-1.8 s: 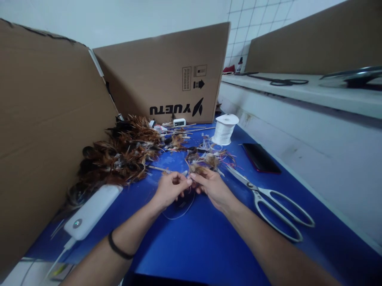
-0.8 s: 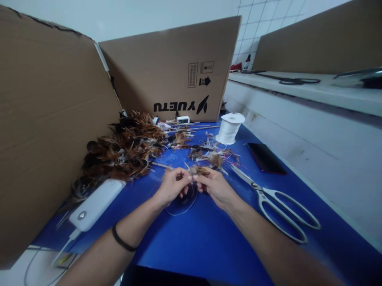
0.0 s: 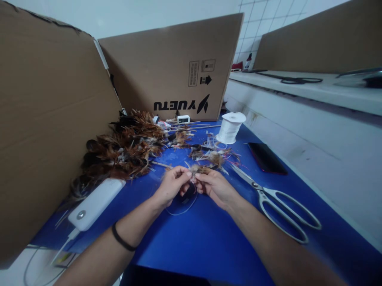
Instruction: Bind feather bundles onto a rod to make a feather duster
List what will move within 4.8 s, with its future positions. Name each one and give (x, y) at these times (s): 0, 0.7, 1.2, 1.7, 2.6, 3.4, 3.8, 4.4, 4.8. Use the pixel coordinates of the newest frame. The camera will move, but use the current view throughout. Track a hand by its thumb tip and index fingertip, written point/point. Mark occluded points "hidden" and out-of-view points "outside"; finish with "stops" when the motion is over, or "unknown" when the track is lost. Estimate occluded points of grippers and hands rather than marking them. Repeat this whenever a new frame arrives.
left hand: (193, 172)/(190, 176) (195, 178)/(192, 180) (189, 172)/(187, 175) (194, 179)/(192, 178) (193, 178)/(191, 180) (188, 181)/(190, 178) (195, 177)/(192, 183) (194, 179)/(193, 187) (190, 174)/(192, 177)
right hand: (194, 175)/(196, 176) (199, 171)/(201, 173) (198, 171)/(200, 169) (197, 173)/(198, 172) (196, 175)/(196, 174) (196, 172)/(198, 172) (197, 173)/(198, 172) (202, 168)/(203, 167) (198, 172)/(198, 171)

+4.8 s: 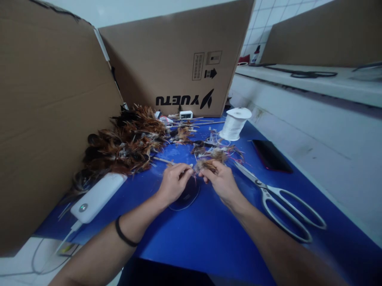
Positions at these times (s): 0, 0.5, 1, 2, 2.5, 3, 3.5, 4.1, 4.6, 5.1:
left hand: (192, 170)/(194, 173) (195, 177)/(196, 181) (187, 167)/(188, 172) (194, 175)/(194, 175) (198, 175)/(195, 177) (196, 170)/(193, 174) (195, 176)/(197, 181) (195, 169)/(193, 171) (199, 174)/(194, 175) (198, 173)/(193, 176)

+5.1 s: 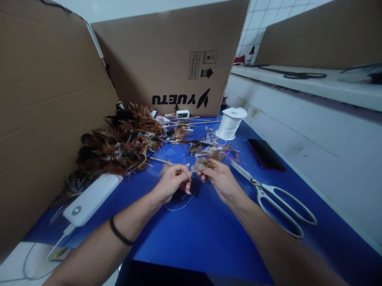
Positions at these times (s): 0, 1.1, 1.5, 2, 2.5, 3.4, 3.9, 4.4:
brown and grey feather clump: (203, 164) (211, 166) (212, 165) (205, 172) (211, 167) (219, 155) stops
left hand: (194, 173)/(189, 175) (197, 177)/(194, 174) (193, 173)/(191, 169) (195, 177)/(191, 180) (194, 180)/(191, 181) (195, 175)/(190, 172) stops
right hand: (200, 167)/(201, 165) (200, 165)/(200, 167) (200, 164)/(201, 167) (194, 169)/(195, 173) (199, 165)/(199, 168) (195, 173)/(194, 180) (211, 158)/(209, 163) (197, 168)/(199, 177)

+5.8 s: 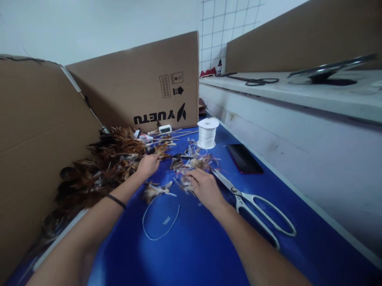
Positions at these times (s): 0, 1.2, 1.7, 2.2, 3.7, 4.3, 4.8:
small brown feather tuft: hidden hidden hidden hidden (168, 198) (168, 195) (165, 185)
left hand: (159, 160)/(160, 161) (131, 174)/(133, 168) (161, 188)/(161, 186) (156, 187)/(159, 189) (167, 196)/(168, 199) (170, 198)/(170, 200) (165, 193)/(166, 196)
right hand: (194, 177)/(185, 175) (200, 173)/(195, 168) (201, 175)/(197, 171) (170, 191)/(165, 184) (168, 194)/(173, 194) (167, 193)/(172, 195) (180, 178)/(182, 179)

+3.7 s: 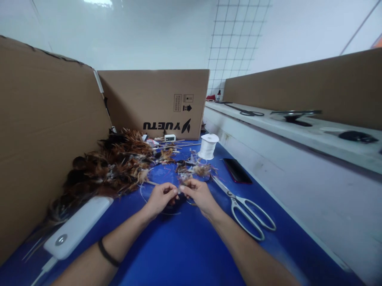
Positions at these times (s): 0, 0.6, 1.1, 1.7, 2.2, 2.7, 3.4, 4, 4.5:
brown and grey feather clump: (190, 186) (190, 186) (190, 186) (190, 186) (190, 186) (189, 188) (187, 197) (187, 193) (189, 192)
small brown feather tuft: (179, 191) (179, 189) (177, 180) (173, 175) (172, 173) (175, 177) (180, 183) (173, 176) (173, 174)
left hand: (179, 190)/(178, 194) (181, 192)/(179, 195) (178, 187)/(176, 191) (174, 183)/(172, 187) (173, 182)/(171, 186) unknown
right hand: (180, 187)/(183, 189) (179, 187)/(182, 190) (192, 176)/(191, 177) (192, 194)/(187, 194) (203, 184)/(196, 182) (189, 188)/(188, 191) (184, 194)/(181, 194) (189, 186)/(184, 184) (188, 183)/(190, 189)

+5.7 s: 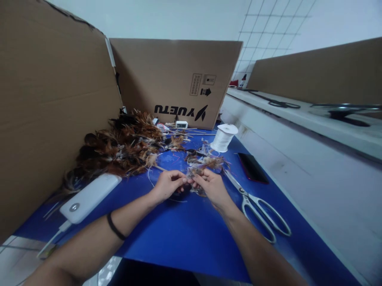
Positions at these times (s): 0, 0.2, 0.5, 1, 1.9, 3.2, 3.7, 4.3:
brown and grey feather clump: (198, 180) (194, 181) (191, 182) (191, 183) (198, 188) stops
small brown feather tuft: (190, 174) (190, 175) (189, 175) (177, 154) (177, 155) (190, 172) stops
left hand: (188, 179)/(188, 182) (188, 180)/(187, 182) (187, 181)/(188, 184) (175, 164)/(175, 168) (176, 165)/(175, 169) (189, 178)/(186, 179) stops
right hand: (192, 174)/(193, 177) (192, 174)/(193, 177) (192, 175)/(193, 178) (196, 183)/(191, 182) (199, 174)/(197, 175) (202, 171)/(204, 168) (201, 172)/(202, 169) (192, 184)/(190, 175)

